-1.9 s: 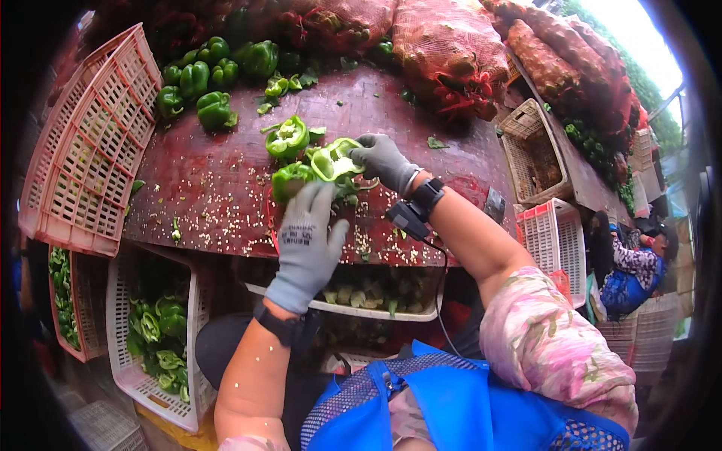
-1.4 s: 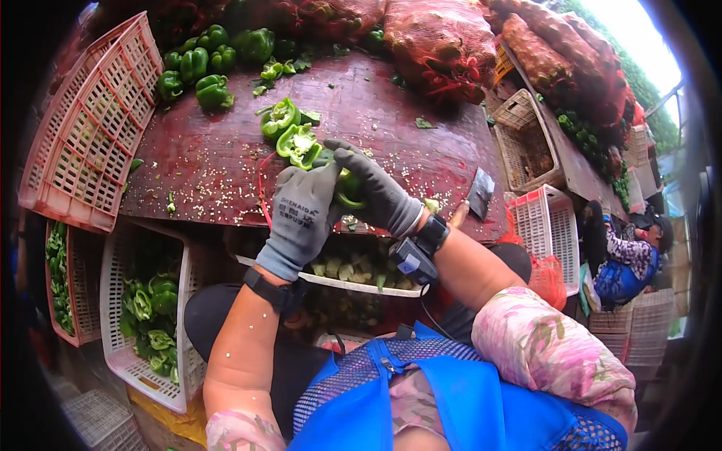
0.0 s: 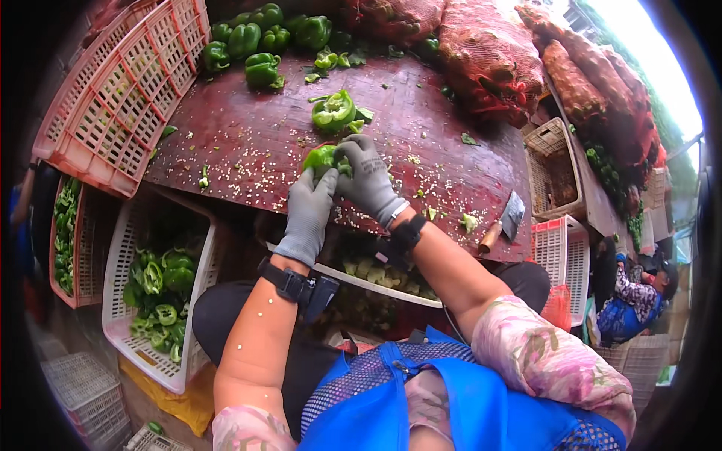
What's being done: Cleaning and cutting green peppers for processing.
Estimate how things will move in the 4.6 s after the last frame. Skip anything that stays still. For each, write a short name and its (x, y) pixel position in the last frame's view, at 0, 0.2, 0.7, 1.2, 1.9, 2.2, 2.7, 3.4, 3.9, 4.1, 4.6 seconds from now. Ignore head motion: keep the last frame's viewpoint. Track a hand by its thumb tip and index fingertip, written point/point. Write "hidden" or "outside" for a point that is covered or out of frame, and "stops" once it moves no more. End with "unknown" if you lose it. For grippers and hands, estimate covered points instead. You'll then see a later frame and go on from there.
green pepper half: (323, 161) (319, 173) (352, 185) (361, 158) hidden hidden hidden hidden hidden hidden hidden
green pepper half: (333, 112) (333, 112) (333, 112) (333, 112) (330, 121) (320, 156) (339, 178) (362, 191) (135, 232) hidden hidden
pale green pepper scrap: (326, 60) (326, 60) (326, 60) (326, 60) (326, 60) (326, 60) (326, 60) (326, 60) (326, 60) (325, 61) (357, 101)
left hand: (337, 173)/(336, 168) (340, 185)/(331, 176) (376, 205)/(363, 187) (311, 179)/(321, 184) (365, 224)/(353, 202) (303, 163)/(318, 162) (360, 208)/(357, 200) (337, 197)/(341, 188) (369, 251)/(365, 220) (374, 260)/(372, 230) (382, 263)/(382, 234)
right hand: (337, 174)/(339, 149) (339, 203)/(340, 169) (352, 177)/(349, 165) (377, 122)/(363, 124) (344, 118)/(345, 100) (335, 166)/(331, 133) (339, 200)/(328, 159) (371, 165)/(360, 150) (292, 98)/(299, 69) (324, 68)/(323, 45) (356, 109)/(353, 98)

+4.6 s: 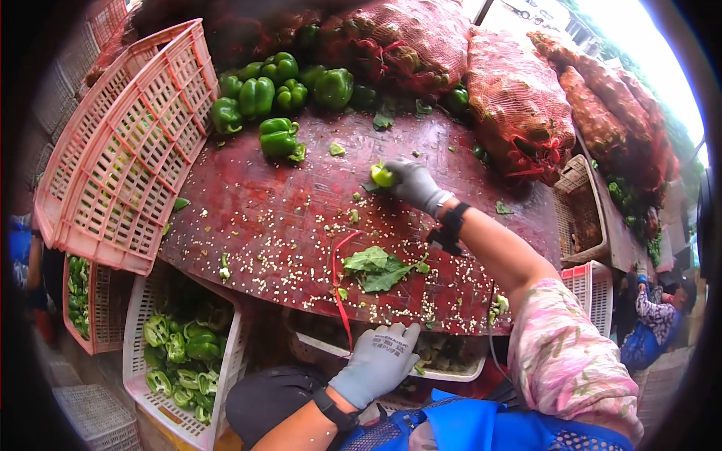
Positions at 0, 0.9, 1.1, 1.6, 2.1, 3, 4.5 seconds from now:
green bell pepper: (279, 136) (268, 151) (267, 160) stops
green bell pepper: (333, 88) (333, 88) (333, 88) (333, 88) (421, 194) (473, 377) (369, 371)
green bell pepper: hidden hidden hidden (350, 108) (341, 88) stops
left hand: (414, 357)/(414, 328) (408, 361)/(403, 337) (417, 368)/(418, 335) (411, 379)/(414, 330) (423, 342)/(421, 311) (467, 363)/(460, 329) (382, 340)/(376, 324)
right hand: (382, 184)/(378, 170) (271, 169)/(260, 131) (312, 106)/(321, 96) (349, 123)/(354, 96) (408, 205)/(407, 172) (464, 327)/(443, 316) (383, 339)/(368, 331)

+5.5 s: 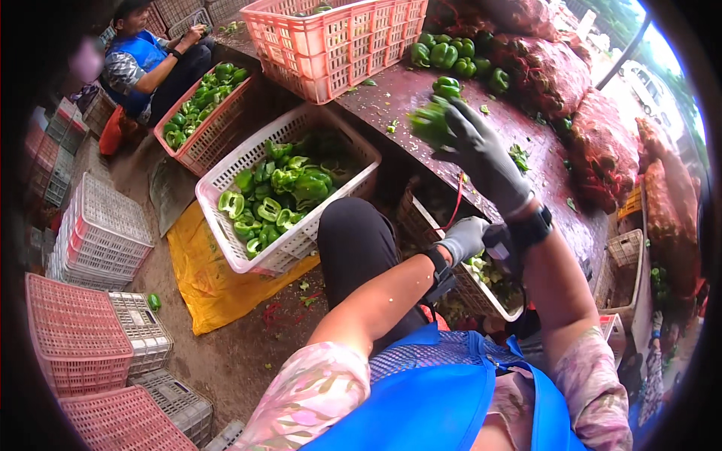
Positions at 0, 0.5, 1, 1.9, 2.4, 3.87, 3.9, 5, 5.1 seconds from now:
left hand: (492, 241)/(488, 237) (312, 167)/(306, 155) (317, 208)/(326, 183) (291, 232)/(282, 213) (289, 238)/(280, 216) (349, 170)/(347, 158) (351, 172)/(349, 160) (359, 194)/(358, 192) (367, 184)/(365, 183)
right hand: (459, 110)/(447, 104) (501, 180)/(510, 171) (500, 199)/(510, 182) (510, 198)/(517, 183) (507, 202)/(514, 185) (504, 207)/(512, 188) (504, 207)/(512, 188) unknown

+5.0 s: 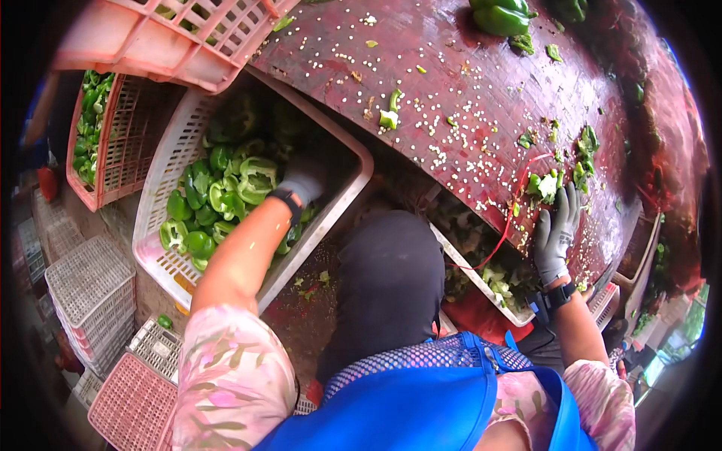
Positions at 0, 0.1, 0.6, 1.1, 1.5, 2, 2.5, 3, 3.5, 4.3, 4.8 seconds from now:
green bell pepper: (501, 14) (501, 14) (501, 14) (501, 14) (501, 14) (501, 14) (501, 14) (527, 47) (547, 164) (517, 272) (528, 291)
left hand: (333, 165)/(331, 158) (343, 157)/(339, 149) (316, 157)/(306, 143) (221, 177)/(214, 164) (213, 178)/(205, 163) (271, 174)/(254, 152) (365, 118)/(358, 79) (509, 56)/(543, 30) (521, 174)/(560, 140) (518, 283)/(520, 248) (521, 305)/(536, 270)

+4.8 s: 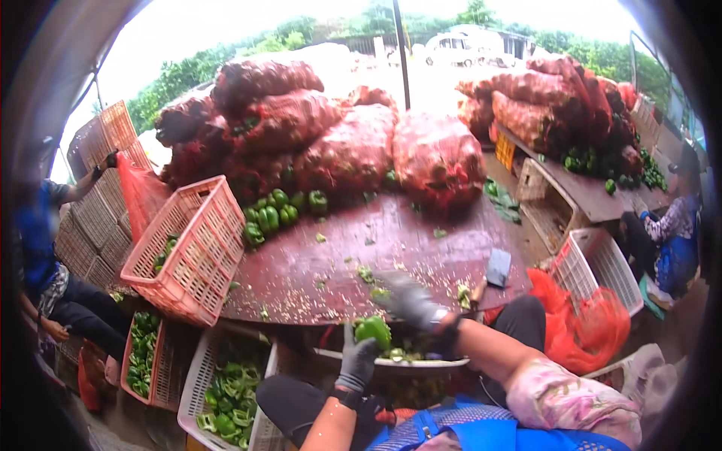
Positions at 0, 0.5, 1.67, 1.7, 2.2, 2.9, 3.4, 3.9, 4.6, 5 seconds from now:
cleaver with wooden handle: (494, 272) (494, 270) (370, 275) (372, 274) (414, 246) (430, 264) (420, 259) (417, 263) (437, 267) (433, 263)
green bell pepper: (372, 333) (377, 331) (363, 274) (362, 275) (385, 278) stops
green bell pepper: (318, 202) (318, 202) (318, 202) (318, 202) (318, 202) (318, 202) (318, 202) (333, 214) (364, 211) (364, 211)
green bell pepper: (276, 202) (276, 202) (276, 202) (276, 202) (276, 202) (276, 205) (336, 225) (380, 228) stops
green bell pepper: (286, 217) (286, 217) (286, 217) (286, 217) (286, 217) (286, 217) (315, 245) (329, 281) stops
green bell pepper: (269, 219) (269, 219) (269, 219) (269, 219) (269, 219) (269, 219) (276, 242) (293, 312) stops
green bell pepper: hidden hidden hidden hidden hidden hidden (288, 220) (339, 277) stops
left hand: (372, 341)/(363, 321) (357, 327)/(367, 321) (350, 275)/(349, 275) (346, 276)/(346, 277) (282, 238)/(274, 234) (268, 201)/(267, 205) (317, 237)/(321, 225) (320, 205)/(314, 199) (289, 208)/(274, 199) (273, 201)/(267, 207)
right hand: (377, 296)/(375, 272) (464, 292)/(482, 273) (391, 295)/(389, 300) (391, 294)/(387, 300) (422, 276)/(423, 273) (430, 289)/(431, 284) (424, 286)/(425, 280) (422, 287)/(424, 283) (431, 293)/(434, 287) (430, 289)/(433, 285)

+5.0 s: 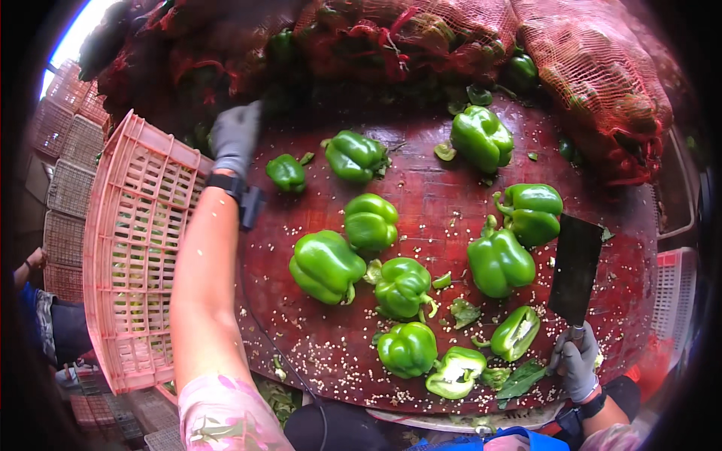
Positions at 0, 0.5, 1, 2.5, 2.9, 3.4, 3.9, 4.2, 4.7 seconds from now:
cleaver with wooden handle: (575, 276) (580, 282) (573, 274) (550, 266) (588, 289) (528, 379) (607, 337) (615, 348) (616, 341)
green bell pepper: (482, 138) (482, 138) (482, 138) (481, 148) (520, 317) (498, 415) (549, 412) stops
ridged green bell pepper: (229, 150) (242, 159) (255, 168) hidden (377, 272) stops
left hand: (259, 102)/(251, 113) (239, 141)/(231, 121) (256, 188)/(255, 158) (471, 173)/(451, 108) (499, 309)/(465, 262) (490, 386)/(472, 360) (450, 410)/(446, 402) (388, 359)/(380, 355) (393, 338)/(389, 335)
right hand: (565, 346)/(566, 327) (568, 349)/(568, 331) (565, 343)/(565, 333) (548, 338)/(548, 311) (579, 349)/(571, 337) (538, 402)/(525, 399) (599, 360)/(588, 359) (607, 375)/(595, 372) (615, 382)/(599, 384)

